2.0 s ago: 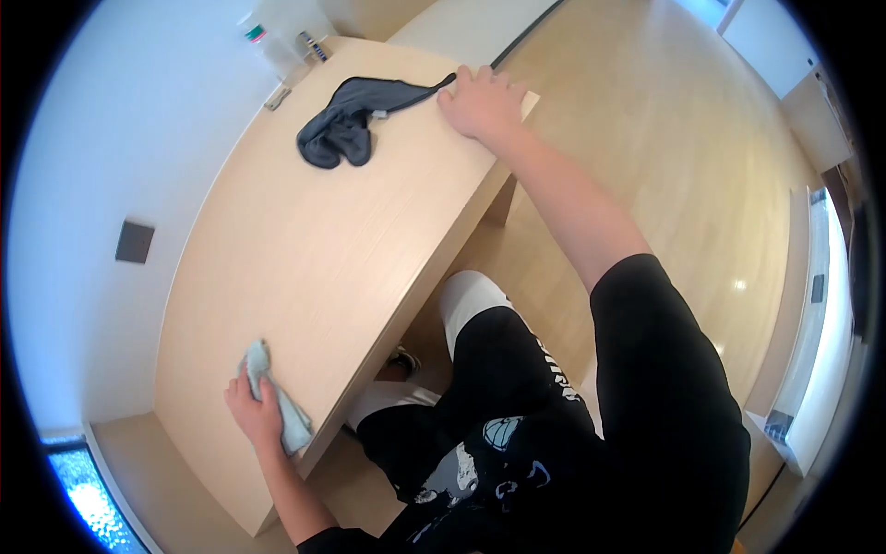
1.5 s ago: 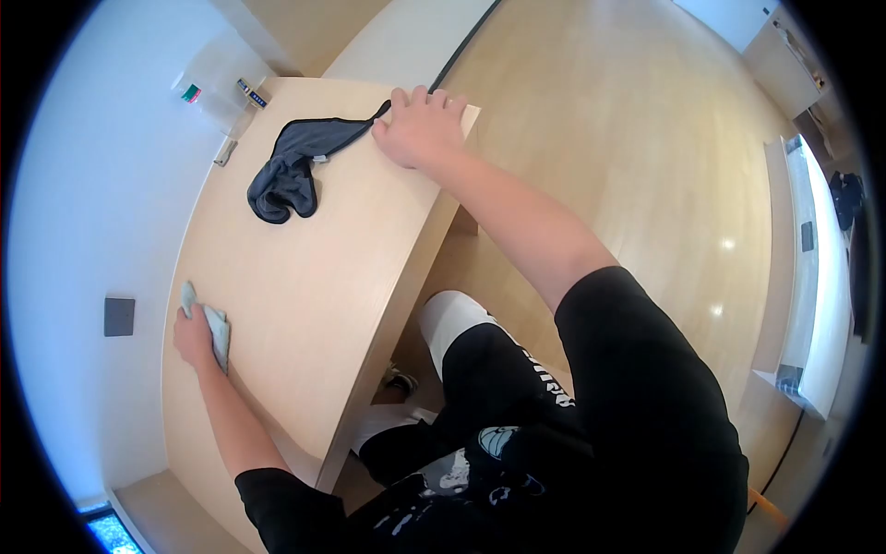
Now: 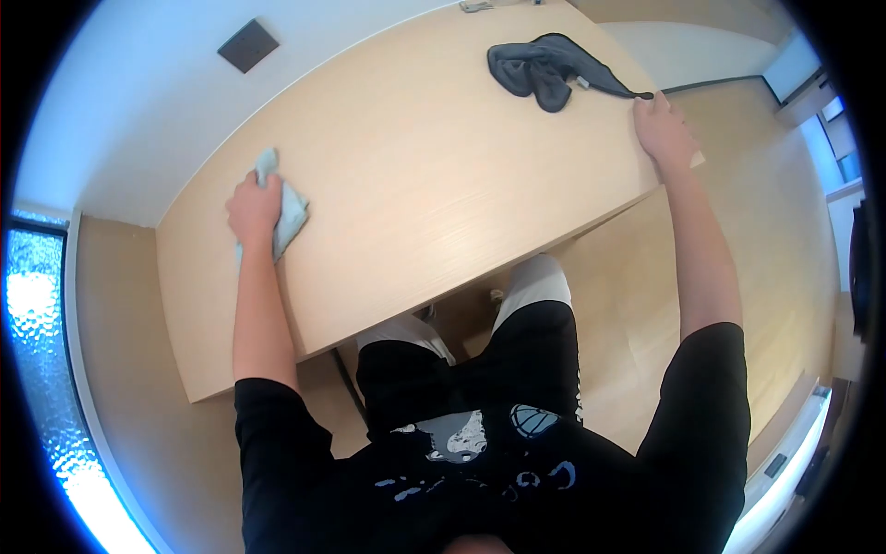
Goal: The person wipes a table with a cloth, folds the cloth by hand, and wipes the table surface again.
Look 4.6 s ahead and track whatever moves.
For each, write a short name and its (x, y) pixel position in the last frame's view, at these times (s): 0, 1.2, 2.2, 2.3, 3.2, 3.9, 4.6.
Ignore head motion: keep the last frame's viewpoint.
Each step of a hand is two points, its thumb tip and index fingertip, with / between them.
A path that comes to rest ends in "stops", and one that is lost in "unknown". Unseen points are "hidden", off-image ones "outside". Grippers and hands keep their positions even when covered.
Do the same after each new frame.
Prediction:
light blue-green cloth: (281, 208) (224, 339) (442, 200) (428, 242) (355, 319) (329, 322) (230, 335)
left hand: (272, 176)/(254, 173) (210, 319)/(197, 313) (455, 178)/(452, 145) (442, 226)/(446, 189) (357, 301)/(350, 267) (329, 304)/(316, 275) (213, 311)/(201, 307)
right hand: (641, 102)/(662, 96) (641, 103)/(661, 96) (644, 106)/(665, 103) (643, 106)/(663, 102) (540, 493)/(537, 498) (575, 392)/(572, 393) (609, 385)/(603, 384)

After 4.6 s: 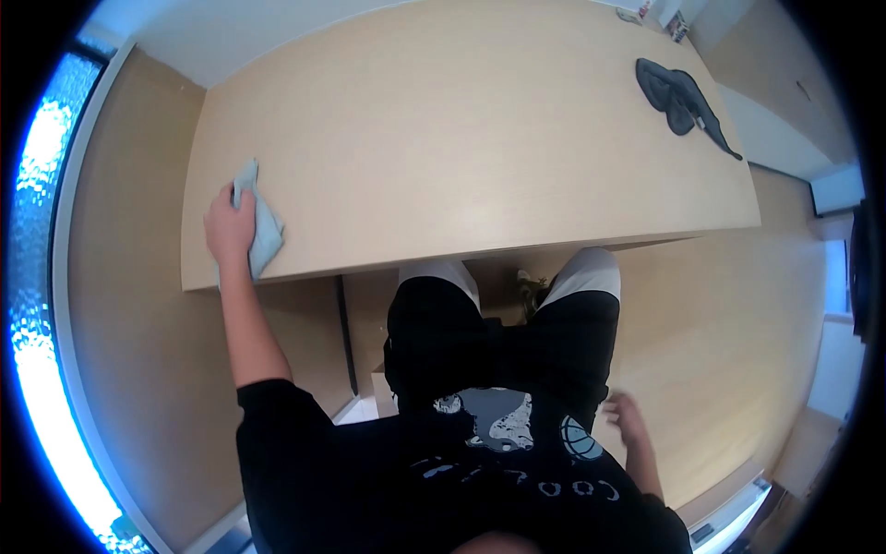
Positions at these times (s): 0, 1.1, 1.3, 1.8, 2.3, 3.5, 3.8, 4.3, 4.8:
light blue-green cloth: (257, 226) (206, 229) (207, 198) (215, 134) (239, 134) (256, 107) (499, 119) (620, 242) (354, 293)
left hand: (248, 192)/(233, 185) (189, 204)/(180, 209) (193, 171)/(184, 178) (212, 108)/(204, 107) (238, 106)/(234, 107) (258, 76)/(245, 82) (535, 93)/(511, 83) (655, 223)/(649, 199) (344, 253)/(318, 240)
right hand: (618, 395)/(609, 394) (694, 177)/(697, 168) (697, 180)/(700, 172) (712, 186)/(714, 184) (713, 181)/(717, 180) (705, 177)/(707, 178) (740, 176)/(736, 167) (719, 511)/(724, 513) (774, 477)/(779, 477)

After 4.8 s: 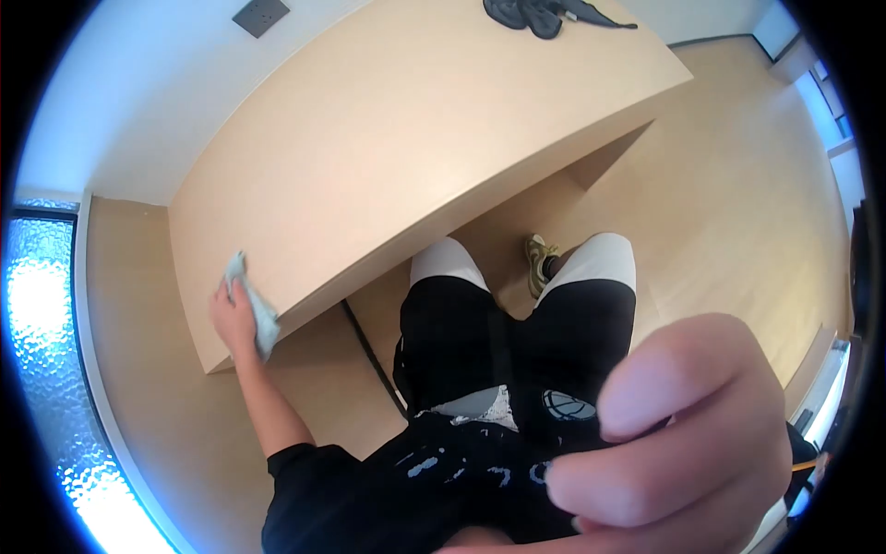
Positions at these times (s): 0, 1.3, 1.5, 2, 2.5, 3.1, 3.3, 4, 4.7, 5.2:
light blue-green cloth: (255, 307) (428, 138) (498, 121) (482, 115) (592, 82) (621, 55) (617, 59) (634, 56) (690, 106) (640, 74)
left hand: (234, 283)/(224, 280) (467, 108)/(457, 88) (549, 99)/(535, 81) (409, 47)/(417, 49) (442, 59)/(445, 55) (445, 57)/(448, 62) (449, 61)/(450, 65) (454, 64)/(451, 70) stops
right hand: (494, 517)/(466, 522) (427, 552)/(423, 550) (515, 267)/(517, 248) (465, 122)/(482, 89) (575, 61)/(612, 52) (618, 41)/(656, 61) (615, 41)/(655, 57) (629, 42)/(666, 55) (703, 80)/(719, 104) (634, 55)/(668, 72)

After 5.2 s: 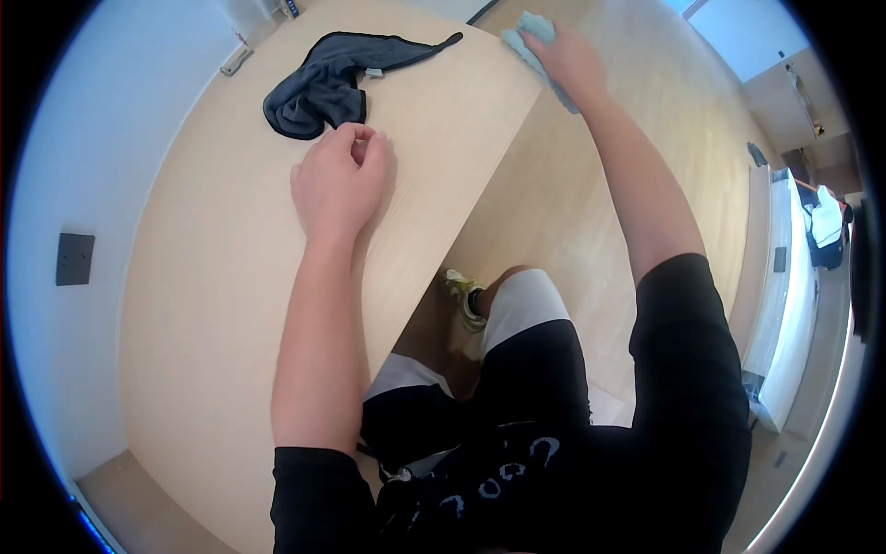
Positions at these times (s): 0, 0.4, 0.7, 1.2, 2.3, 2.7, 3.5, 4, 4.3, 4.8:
light blue-green cloth: (533, 51) (545, 73) (589, 149) (625, 260) (336, 352) (345, 338) (350, 358) (343, 354) (345, 355) (361, 385)
left hand: (376, 141)/(368, 148) (374, 142)/(368, 148) (373, 142)/(368, 145) (601, 332)/(591, 294) (260, 338)/(242, 319) (287, 348)/(259, 324) (383, 321)/(374, 311) (376, 307)/(369, 295) (380, 305)/(380, 291) (371, 347)/(360, 322)
right hand: (524, 36)/(553, 36) (542, 51)/(566, 53) (599, 131)/(608, 119) (683, 279)/(657, 214) (387, 325)/(397, 266) (422, 332)/(421, 303) (416, 320)/(417, 310) (408, 322)/(414, 303) (408, 322)/(413, 290) (416, 357)/(422, 335)

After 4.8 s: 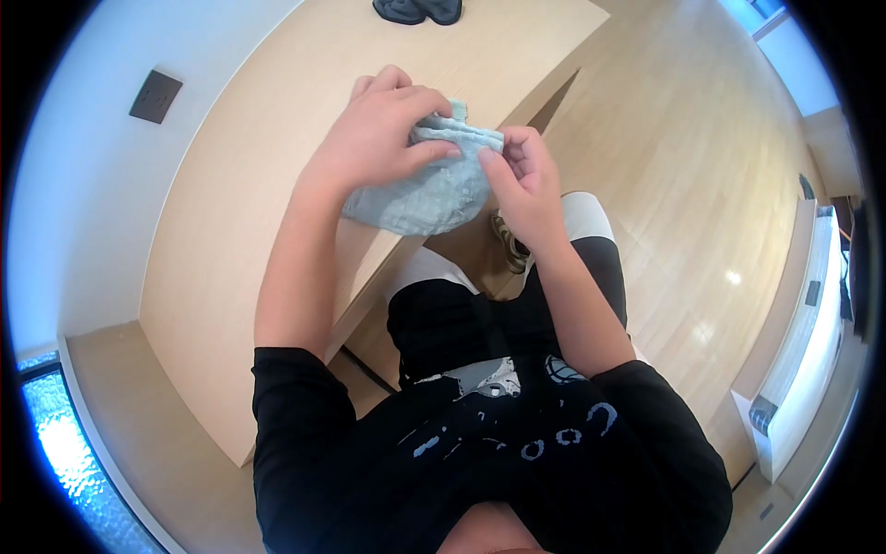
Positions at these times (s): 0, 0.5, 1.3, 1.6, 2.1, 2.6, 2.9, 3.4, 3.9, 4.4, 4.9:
light blue-green cloth: (422, 180) (472, 166) (691, 128) (690, 125) (643, 102) (603, 103) (646, 292) (580, 333) (650, 288) (515, 284) (550, 289)
left hand: (441, 144)/(439, 115) (444, 149)/(424, 130) (539, 225)/(548, 196) (517, 180)/(518, 162) (442, 91)/(434, 63) (354, 69)/(395, 74) (507, 479)/(524, 456) (526, 400)/(502, 364) (551, 365)/(548, 334) (553, 324)/(550, 302) (550, 238)/(512, 207)
right hand: (480, 154)/(487, 144) (550, 132)/(556, 113) unknown

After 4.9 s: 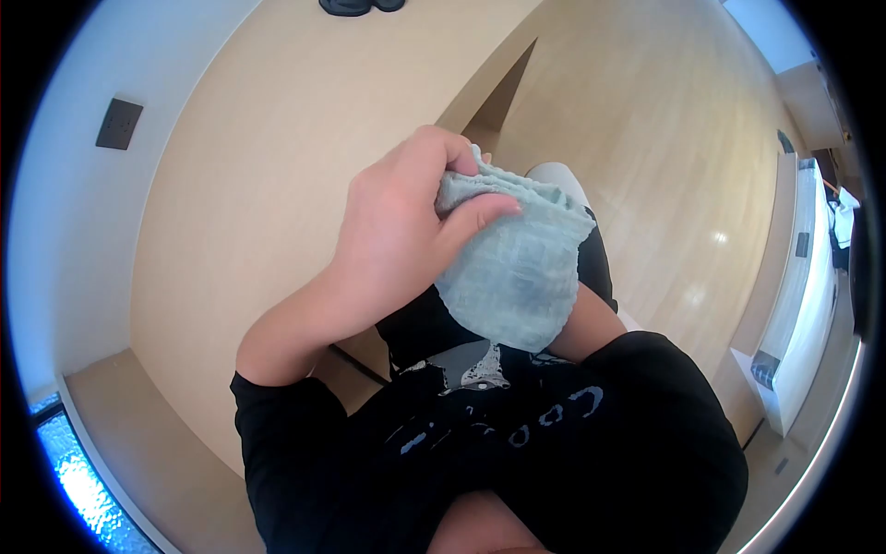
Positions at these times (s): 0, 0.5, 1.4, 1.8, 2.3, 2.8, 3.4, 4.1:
light blue-green cloth: (515, 256) (533, 271) (543, 160) (549, 165) (551, 177) (536, 149) (384, 222) (340, 169)
left hand: (508, 202)/(461, 175) (513, 294)/(475, 178) (512, 248)/(489, 189) (499, 241)/(505, 186) (486, 262)/(487, 251) (468, 176)/(420, 163) (301, 202)/(269, 227) (336, 176)/(320, 135)
right hand: (452, 203)/(407, 192) (460, 185)/(408, 188) (608, 116)/(572, 89) (609, 130)/(580, 105) (578, 96)/(568, 88) (662, 123)/(616, 97) (454, 112)/(460, 102) (351, 74)/(368, 74)

